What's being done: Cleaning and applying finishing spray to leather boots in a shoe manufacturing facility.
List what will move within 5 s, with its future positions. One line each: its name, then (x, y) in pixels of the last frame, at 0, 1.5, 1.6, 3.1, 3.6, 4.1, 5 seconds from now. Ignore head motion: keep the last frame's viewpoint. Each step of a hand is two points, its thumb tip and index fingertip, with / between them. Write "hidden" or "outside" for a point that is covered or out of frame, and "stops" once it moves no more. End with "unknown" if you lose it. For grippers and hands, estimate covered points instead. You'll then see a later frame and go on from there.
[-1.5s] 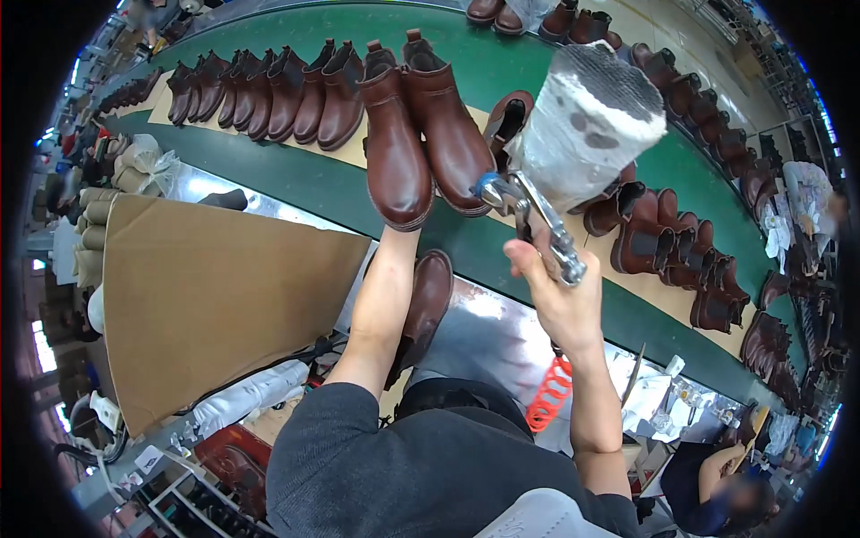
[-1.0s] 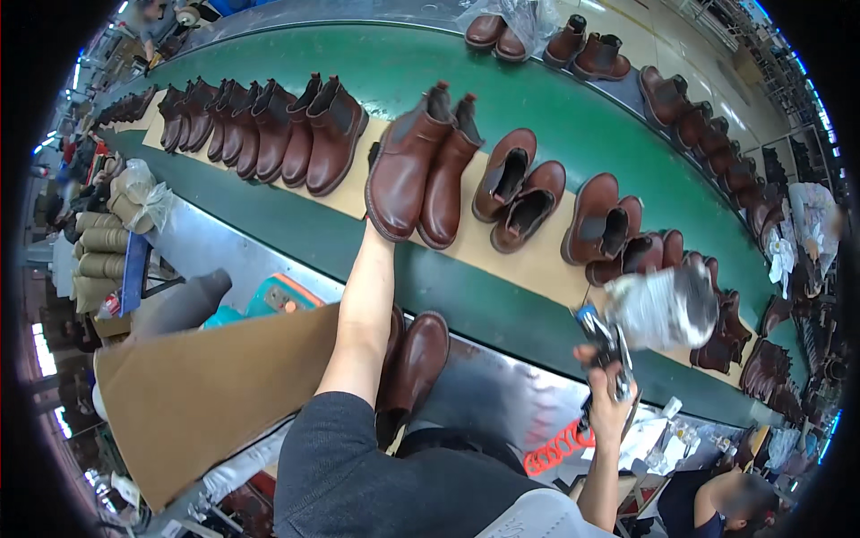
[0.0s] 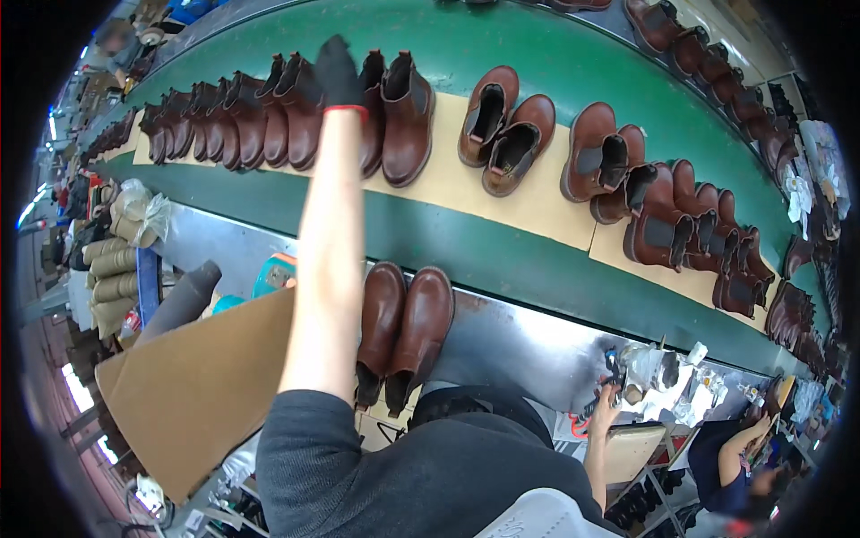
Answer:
pair of brown leather boots: (390, 118) (390, 118) (390, 118) (390, 118) (380, 131) (384, 114) (360, 113)
left hand: (351, 44)/(339, 39) (519, 377)/(517, 349) stops
right hand: (604, 385)/(602, 380) (367, 193)/(347, 170) (366, 192)/(347, 169) (377, 202)/(348, 175) (372, 102)/(386, 81) (386, 80)/(391, 71) (372, 172)/(351, 152)

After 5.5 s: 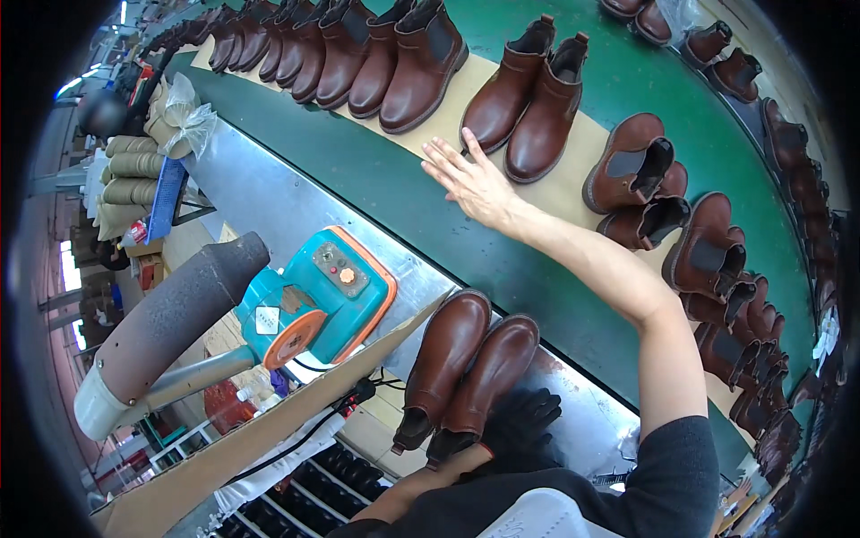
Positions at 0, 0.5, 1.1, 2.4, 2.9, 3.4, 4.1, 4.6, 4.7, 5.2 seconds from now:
pair of brown leather boots: (528, 104) (528, 104) (528, 104) (528, 104) (528, 104) (528, 104) (522, 102) (499, 122) (513, 123) (510, 111)
brown leather ankle boot: (628, 163) (628, 163) (628, 163) (628, 163) (628, 163) (628, 163) (628, 163) (628, 163) (628, 163) (651, 166)
brown leather ankle boot: (649, 211) (649, 211) (649, 211) (649, 211) (649, 211) (649, 211) (649, 211) (649, 211) (649, 211) (687, 215)

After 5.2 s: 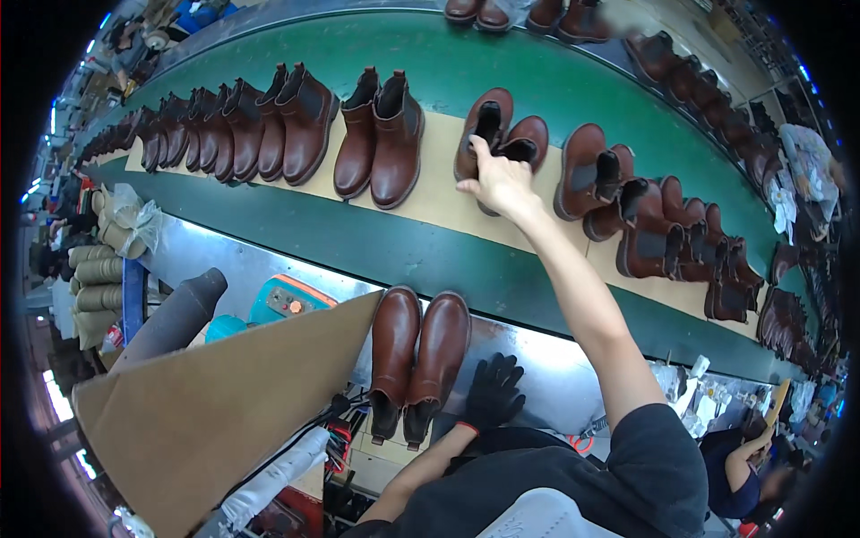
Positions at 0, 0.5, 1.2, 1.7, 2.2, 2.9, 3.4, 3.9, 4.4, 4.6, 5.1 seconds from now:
brown leather ankle boot: (484, 132) (543, 338) (567, 351) (615, 416) (587, 432) (558, 427) (599, 453) (585, 447) (565, 410) (536, 406) (554, 443)
brown leather ankle boot: (521, 151) (582, 347) (576, 373) (602, 418) hidden hidden hidden hidden hidden (600, 396) (600, 396)
left hand: (521, 398)/(519, 371) (500, 390)/(490, 360) (541, 294)/(533, 302) (548, 367)/(565, 359) (560, 361)/(576, 362) (554, 379)/(557, 376) (542, 354)/(571, 363) (531, 365)/(548, 352) (529, 356)/(535, 345) (501, 352)/(514, 343) (510, 378)/(528, 367)
right hand: (465, 181)/(483, 149) (567, 385)/(571, 381) (594, 362)/(578, 355) (611, 380)/(577, 374) unknown

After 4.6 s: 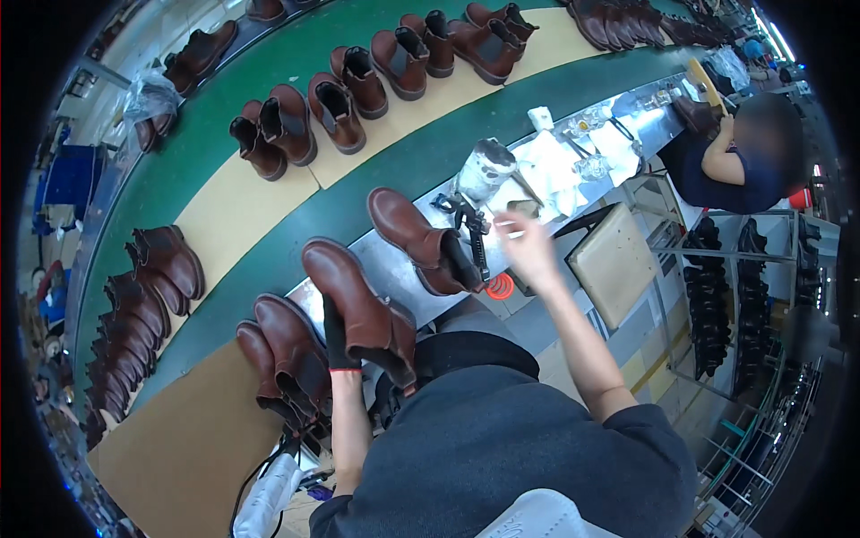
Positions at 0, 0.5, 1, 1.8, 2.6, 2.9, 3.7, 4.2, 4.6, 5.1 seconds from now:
brown leather ankle boot: (359, 307) (353, 328) (375, 309) (396, 317) (389, 343) (387, 346) (382, 342) (376, 337) stops
white cloth: (550, 171) (564, 166) (600, 244) (619, 209) (407, 281) (411, 294) (447, 304) (434, 305) (425, 315) (432, 319)
left hand: (331, 294)/(347, 278) (327, 307)/(348, 285) (333, 288)/(351, 280) (347, 290)/(345, 273) (363, 311)/(354, 282) (356, 309)/(350, 284) (348, 307)/(341, 282) (346, 313)/(334, 286) (339, 312)/(330, 288) (338, 314)/(327, 290)
right hand: (498, 224)/(500, 216) (589, 176)/(587, 159) (623, 213)/(617, 204) (620, 181)/(621, 168) (403, 316)/(377, 322) (404, 316)/(382, 321) (435, 314)/(412, 309) (421, 317)/(402, 313) (411, 319)/(401, 311) (399, 318)/(388, 294)

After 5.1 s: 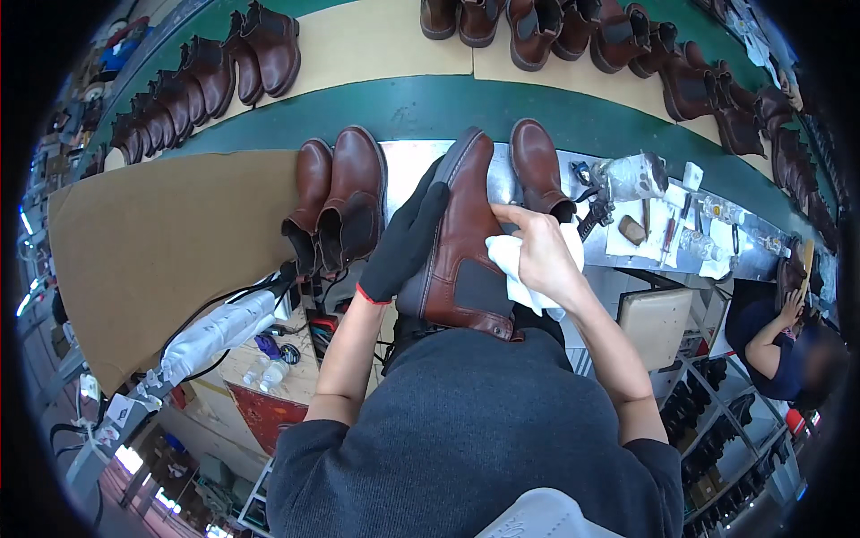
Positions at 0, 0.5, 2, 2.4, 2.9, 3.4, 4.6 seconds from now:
brown leather ankle boot: (460, 239) (456, 239) (455, 227) (460, 221) (472, 224) (475, 227) (413, 191)
white cloth: (535, 266) (532, 260) (523, 249) (522, 256) (553, 294) (541, 266) (578, 274)
left hand: (443, 196)/(439, 165) (439, 191)/(436, 166) (437, 187)/(435, 162) (440, 190)/(440, 161) (438, 181)/(438, 158) (449, 190)/(445, 160) (408, 173)/(448, 168)
right hand: (494, 240)/(495, 210) (491, 240)/(489, 212) (463, 234)/(474, 221) (489, 228)/(486, 177) (533, 260)/(523, 222) (522, 242)/(512, 221) (589, 234)/(582, 196)

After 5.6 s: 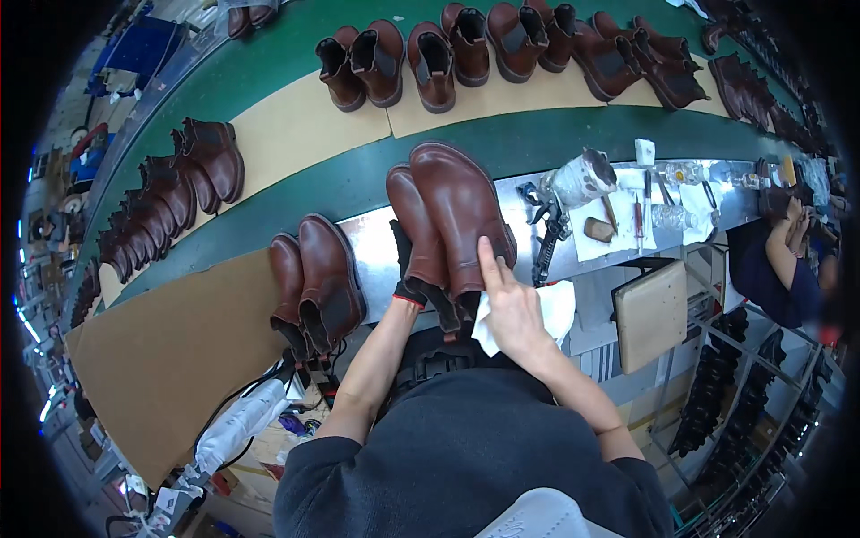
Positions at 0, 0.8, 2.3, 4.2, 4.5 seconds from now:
brown leather ankle boot: (419, 242) (445, 227) (443, 175) (423, 233) (420, 243)
brown leather ankle boot: (464, 222) (488, 213) (496, 176) (514, 208) (516, 221)
white cloth: (535, 315) (541, 299) (637, 219) stops
left hand: (405, 216)/(443, 206) (401, 208)/(424, 200) (404, 187)/(433, 180) (380, 208)/(418, 196) (383, 243)/(412, 228)
right hand: (495, 301)/(490, 239) (566, 264)/(540, 218) (509, 168)/(491, 176) (607, 340)/(584, 320) (535, 242)/(520, 223)

